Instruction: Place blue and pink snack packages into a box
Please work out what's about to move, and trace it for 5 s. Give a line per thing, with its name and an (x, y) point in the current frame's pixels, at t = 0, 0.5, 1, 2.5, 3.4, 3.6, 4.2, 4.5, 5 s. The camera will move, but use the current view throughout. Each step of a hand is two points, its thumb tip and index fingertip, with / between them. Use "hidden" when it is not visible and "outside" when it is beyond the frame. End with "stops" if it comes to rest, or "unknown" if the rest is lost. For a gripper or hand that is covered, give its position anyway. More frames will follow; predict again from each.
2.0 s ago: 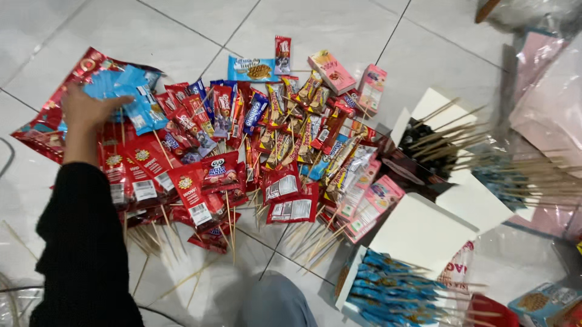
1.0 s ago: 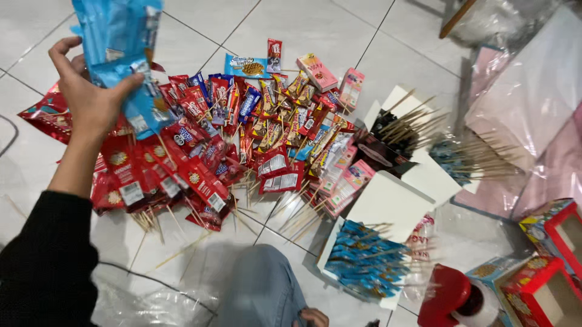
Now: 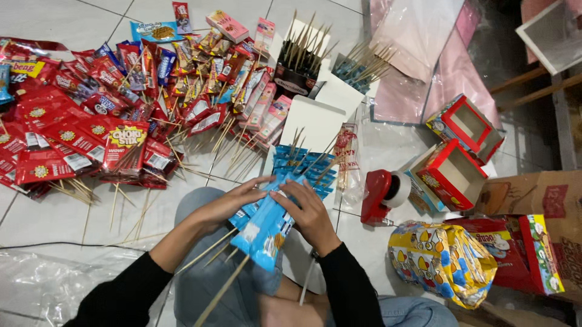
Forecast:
large bunch of blue waffle packets on skewers: (266, 223) (237, 178) (236, 172) (285, 176) (275, 175) (247, 167) (286, 184) (245, 173) (213, 169)
white carton full of blue packets: (305, 163) (305, 163) (305, 163) (305, 163) (305, 163) (305, 163) (305, 163) (305, 163) (300, 175)
left hand: (263, 191)/(271, 177) (202, 212)/(229, 188) (236, 182)/(230, 180) (304, 189)/(264, 165) (288, 194)/(266, 172) (278, 184)/(251, 166) (307, 208)/(289, 185) (284, 181)/(261, 160) (256, 167)/(218, 160)
right hand: (278, 209)/(271, 192) (306, 189)/(313, 184) (291, 195)/(296, 187) (322, 209)/(324, 203) (312, 208)/(314, 200) (316, 206)/(320, 198) (317, 198)/(315, 196) (318, 217)/(336, 211) (309, 206)/(303, 207)

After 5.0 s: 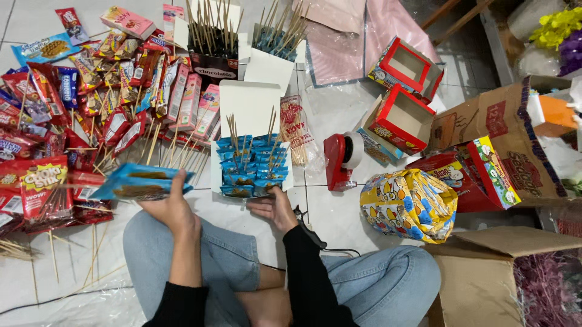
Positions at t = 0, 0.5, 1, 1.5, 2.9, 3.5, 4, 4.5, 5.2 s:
large bunch of blue waffle packets on skewers: (141, 183) (143, 180) (155, 163) (170, 150) (245, 162) (98, 190) (54, 251) (107, 201) (218, 183)
white carton full of blue packets: (251, 162) (269, 169) (361, 65) (321, 78) (316, 79) stops
blue waffle carton with white interior: (377, 141) (377, 141) (377, 141) (377, 141) (377, 141) (377, 141) (377, 141) (371, 124) (257, 174)
plastic pack of bamboo skewers: (296, 130) (296, 130) (296, 130) (296, 130) (308, 149) (307, 154) stops
open red Choki Stix carton: (402, 120) (402, 120) (402, 120) (402, 120) (402, 120) (402, 120) (402, 120) (406, 111) (369, 127)
left hand: (190, 168)/(145, 173) (188, 165)/(145, 170) (189, 157)/(150, 168) (200, 153)/(157, 157) (246, 168)/(228, 169) (76, 192)/(78, 199) (41, 250)/(17, 259) (107, 212)/(80, 207) (223, 181)/(227, 177)
right hand: (267, 190)/(265, 192) (283, 208)/(279, 201) (338, 117)/(341, 124) (329, 115)/(332, 112) (320, 172)/(323, 147) (389, 173)/(392, 163) (369, 164)/(369, 153) (383, 126)/(385, 122) (258, 212)/(249, 207)

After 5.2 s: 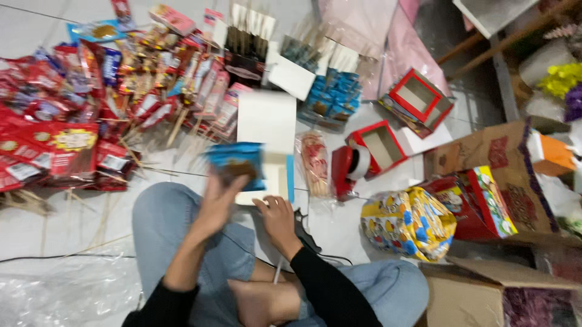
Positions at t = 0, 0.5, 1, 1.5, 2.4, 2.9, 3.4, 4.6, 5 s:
large bunch of blue waffle packets on skewers: (236, 165) (257, 150) (253, 153) (255, 153) stops
blue waffle carton with white interior: (266, 173) (265, 171) (269, 172) (269, 169) (273, 162) stops
blue waffle packet on a skewer: (181, 82) (181, 82) (181, 82) (181, 82) (181, 82) (181, 82) (185, 65) (251, 165) (254, 161)
pair of small red snack packets on skewers: (153, 111) (153, 111) (153, 111) (153, 111) (153, 111) (148, 103) (151, 109) (128, 93) (125, 98)
left hand: (238, 169)/(241, 167) (257, 157)/(244, 137) (247, 165)/(243, 145) (252, 164)/(248, 150) (201, 151)/(203, 146) (135, 135)/(129, 128) (155, 137)/(142, 127) (113, 123)/(114, 127) (117, 126)/(114, 129)
right hand: (262, 208)/(254, 202) (273, 188)/(287, 169) (300, 180)/(296, 183) (289, 168)/(297, 155) (184, 94)/(184, 95) (170, 104)/(170, 97) (173, 95)/(174, 94) (283, 162)/(277, 156) (271, 166)/(268, 160)

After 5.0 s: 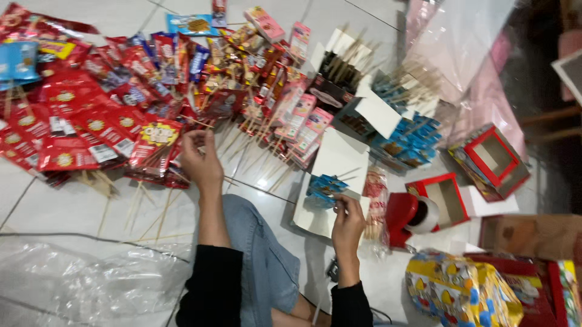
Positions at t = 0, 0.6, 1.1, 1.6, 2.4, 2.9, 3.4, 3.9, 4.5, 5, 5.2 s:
small bunch of blue waffle packets on skewers: (17, 62) (17, 62) (18, 60) (17, 35) (320, 260) (323, 203) stops
blue waffle packet on a skewer: (192, 25) (192, 25) (192, 25) (192, 25) (192, 25) (192, 25) (196, 29) (203, 17) (256, 172) (359, 245) (331, 223)
left hand: (210, 131)/(206, 133) (138, 113)/(128, 112) (61, 109)/(0, 88) (9, 88)/(5, 99) (257, 258)/(246, 227) (177, 30)/(181, 13) (204, 44)/(197, 16) (195, 17)/(192, 8) (241, 185)/(252, 150) (320, 222)/(316, 200) (308, 209)/(307, 182)
right hand: (341, 203)/(340, 197) (309, 230)/(338, 219) (279, 237)/(287, 230) (285, 230)/(289, 223) (320, 268)/(320, 248) (328, 209)/(341, 205) unknown

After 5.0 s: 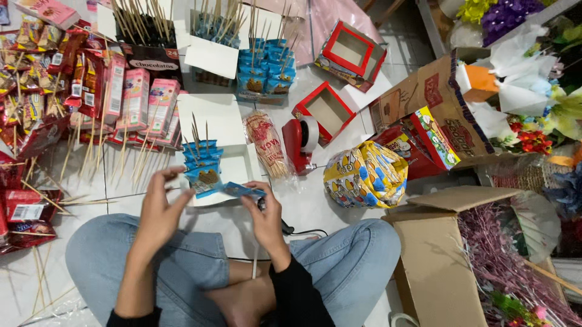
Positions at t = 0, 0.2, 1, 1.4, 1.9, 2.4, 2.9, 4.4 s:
blue waffle packet on a skewer: (242, 190) (217, 184) (206, 178) (205, 175) (206, 182) stops
left hand: (193, 191)/(179, 172) (188, 184)/(170, 160) (192, 187)/(174, 149) (190, 185)/(174, 149) (195, 186)/(164, 157) (65, 181)/(25, 164) outside outside
right hand: (242, 196)/(247, 186) (228, 188)/(224, 176) (201, 191)/(222, 156) (193, 189)/(217, 160) (207, 190)/(231, 157) (163, 209)/(172, 200) (143, 235)/(140, 227) (156, 232)/(151, 227)

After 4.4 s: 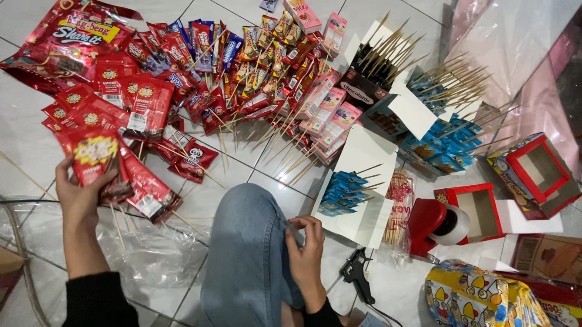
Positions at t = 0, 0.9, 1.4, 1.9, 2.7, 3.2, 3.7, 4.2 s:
bunch of red Choki Stix packets with yellow logo: (98, 163) (93, 203) stops
bunch of red Choki Stix packets with barcodes: (145, 107) (124, 103) (113, 114) (121, 115) stops
bunch of pink snack boxes on skewers: (327, 111) (327, 111) (327, 111) (327, 111) (331, 115) (322, 109) (288, 84) (240, 93)
left hand: (116, 173)/(75, 154) (166, 142)/(143, 110) (126, 166)/(92, 138) (214, 135)/(244, 107) (319, 121)/(325, 100) (304, 116)/(304, 90) (304, 112)/(265, 79) (254, 117)/(212, 72)
right hand: (291, 228)/(290, 222) (290, 232)/(289, 225) (289, 232)/(288, 227) (288, 231)/(284, 226) (314, 149)/(340, 155) (304, 128)/(331, 138) (262, 130)/(296, 111) (283, 136)/(303, 129)

